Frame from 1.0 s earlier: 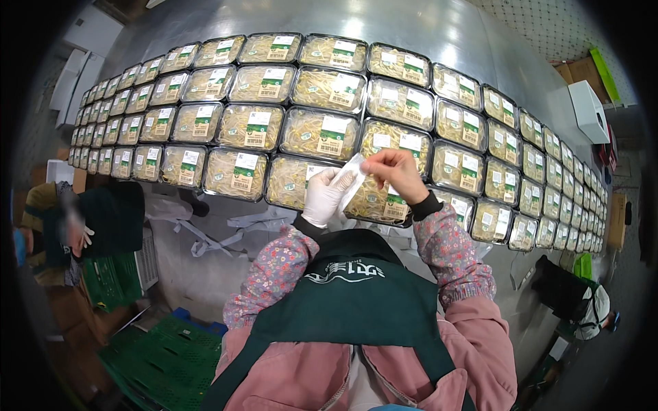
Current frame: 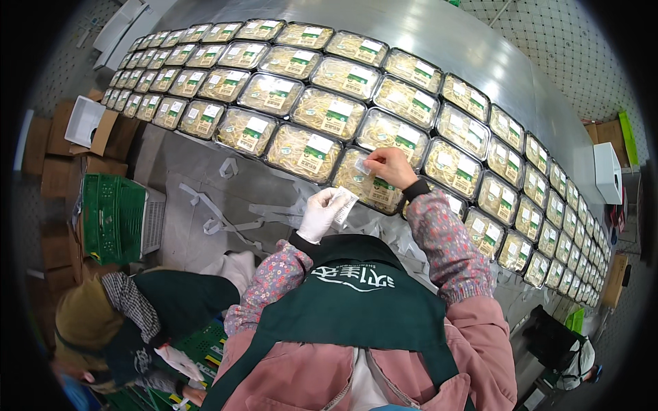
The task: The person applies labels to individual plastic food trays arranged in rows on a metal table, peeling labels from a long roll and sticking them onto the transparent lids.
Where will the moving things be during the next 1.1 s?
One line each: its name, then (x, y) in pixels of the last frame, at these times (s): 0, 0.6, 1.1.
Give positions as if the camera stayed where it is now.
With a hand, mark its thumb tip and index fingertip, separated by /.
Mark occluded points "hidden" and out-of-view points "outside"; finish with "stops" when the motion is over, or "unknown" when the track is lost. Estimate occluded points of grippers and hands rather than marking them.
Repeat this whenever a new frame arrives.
white label backing strip: (344, 204) (317, 190) (289, 182)
small white label: hidden (321, 163) (293, 143)
left hand: (346, 198)/(348, 195) (313, 182)/(316, 182) (284, 173)/(288, 172)
right hand: (369, 165)/(372, 165) (321, 161)/(325, 165) (300, 148)/(310, 151)

